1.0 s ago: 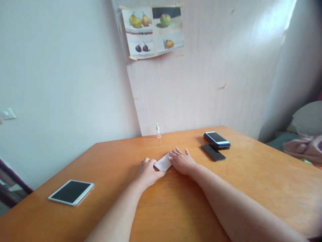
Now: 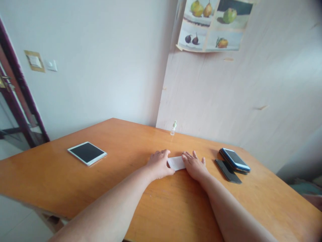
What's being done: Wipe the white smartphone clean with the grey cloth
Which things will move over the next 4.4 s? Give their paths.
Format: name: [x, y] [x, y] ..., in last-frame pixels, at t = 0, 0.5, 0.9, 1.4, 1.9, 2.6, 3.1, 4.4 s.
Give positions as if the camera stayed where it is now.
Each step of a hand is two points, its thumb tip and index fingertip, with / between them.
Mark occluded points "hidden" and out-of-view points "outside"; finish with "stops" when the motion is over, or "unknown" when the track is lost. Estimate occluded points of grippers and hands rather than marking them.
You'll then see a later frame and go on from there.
small grey cloth: hidden hidden hidden hidden [194, 170] [179, 175] hidden [196, 162]
left hand: [173, 171]/[170, 156] [174, 171]/[170, 159] [174, 172]/[170, 162] [174, 172]/[170, 162] [174, 172]/[170, 162] [174, 171]/[169, 163] [174, 171]/[169, 163] [174, 165]/[171, 164]
right hand: [181, 157]/[180, 154] [183, 162]/[182, 156] [188, 167]/[184, 159] [191, 167]/[187, 165] [189, 163]/[190, 165] [180, 167]/[179, 169] [179, 169]/[176, 169] [195, 158]/[194, 159]

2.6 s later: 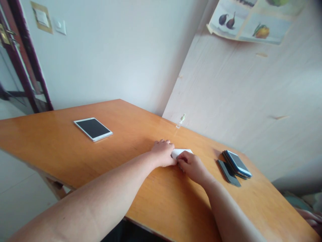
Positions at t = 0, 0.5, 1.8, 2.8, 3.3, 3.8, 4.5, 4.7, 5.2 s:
white smartphone: [182, 153] [182, 152] [185, 152] [187, 149] [189, 149] [188, 149] [182, 150] stops
small grey cloth: [181, 167] hidden [199, 158] [196, 153] [183, 154] [196, 152] [185, 154] [191, 153] [189, 153]
left hand: [177, 163]/[173, 154] [176, 162]/[173, 154] [179, 157]/[174, 155] [182, 149]/[177, 155] [181, 152]/[178, 156] [181, 152]/[179, 155] [180, 151]/[178, 155] stops
right hand: [183, 160]/[181, 162] [182, 161]/[178, 161] [199, 154]/[197, 155] [196, 147]/[195, 148] [184, 148]/[182, 149] [195, 146]/[195, 148] [187, 147]/[186, 148] [192, 146]/[191, 148] [191, 146]/[189, 148]

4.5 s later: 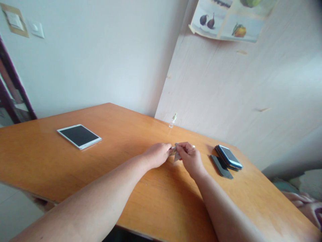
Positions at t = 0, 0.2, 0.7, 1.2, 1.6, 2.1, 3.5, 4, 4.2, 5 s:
white smartphone: [175, 149] [178, 150] [176, 150] [176, 151] [174, 150] [175, 151] [181, 157] [180, 159] [178, 158] [174, 155]
small grey cloth: [177, 153] [183, 151] [181, 152] [180, 152] [176, 153] [178, 153] [191, 153] [188, 158] hidden hidden
left hand: [173, 150]/[171, 155] [172, 150]/[170, 155] [171, 150]/[169, 154] [172, 150]/[169, 154] [171, 149]/[169, 154] [171, 149]/[169, 154] [165, 157]/[169, 160] [169, 163]/[171, 154] stops
right hand: [179, 146]/[178, 148] [184, 145]/[183, 146] [183, 145]/[182, 146] [182, 146]/[181, 147] [179, 146]/[178, 148] [180, 146]/[179, 147] [193, 147]/[193, 148] [189, 154]/[188, 154] [185, 156]/[180, 155] [175, 157]/[173, 152]

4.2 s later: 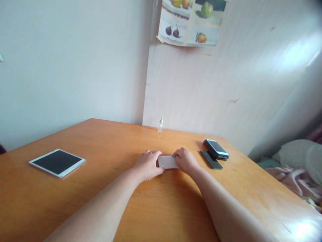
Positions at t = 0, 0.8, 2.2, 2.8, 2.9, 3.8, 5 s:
small grey cloth: hidden hidden hidden hidden [157, 160] hidden [177, 155]
left hand: [162, 169]/[162, 158] [164, 168]/[161, 155] [163, 167]/[160, 158] [160, 167]/[160, 160] [160, 166]/[160, 161] [160, 165]/[159, 153] [159, 166]/[159, 157]
right hand: [176, 158]/[172, 158] [167, 161]/[164, 157] [172, 164]/[169, 163] [167, 165]/[165, 164] [162, 167]/[160, 166] [163, 165]/[161, 165] [179, 155]/[176, 155]

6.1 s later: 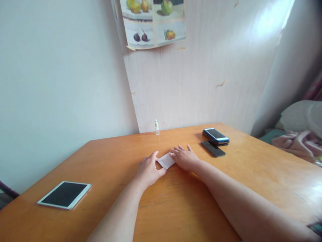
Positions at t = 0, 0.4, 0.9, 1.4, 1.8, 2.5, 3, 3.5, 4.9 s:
left hand: [164, 169]/[158, 153] [164, 169]/[158, 153] [164, 169]/[159, 155] [164, 169]/[160, 155] [164, 169]/[160, 156] [163, 168]/[159, 155] [164, 169]/[162, 161] [166, 170]/[163, 160] [156, 167]/[158, 159]
right hand: [170, 156]/[169, 154] [169, 157]/[168, 153] [174, 164]/[172, 164] [175, 165]/[175, 165] [173, 166]/[172, 165] [164, 165]/[160, 161] [173, 159]/[171, 162] [175, 158]/[174, 158] [184, 152]/[182, 153]

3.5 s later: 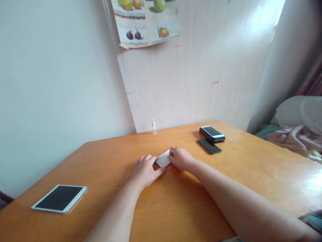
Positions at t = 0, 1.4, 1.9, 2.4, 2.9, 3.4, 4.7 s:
small grey cloth: hidden [179, 153] hidden hidden hidden hidden [167, 161]
left hand: [163, 169]/[159, 160] [153, 167]/[155, 158] [161, 165]/[158, 156] [161, 164]/[159, 157] [161, 164]/[158, 157] [161, 164]/[159, 157] [156, 163]/[157, 157]
right hand: [172, 157]/[171, 157] [180, 150]/[179, 152] [177, 158]/[175, 159] [176, 160]/[174, 160] [176, 159]/[175, 161] [176, 157]/[174, 158] [171, 162]/[169, 161]

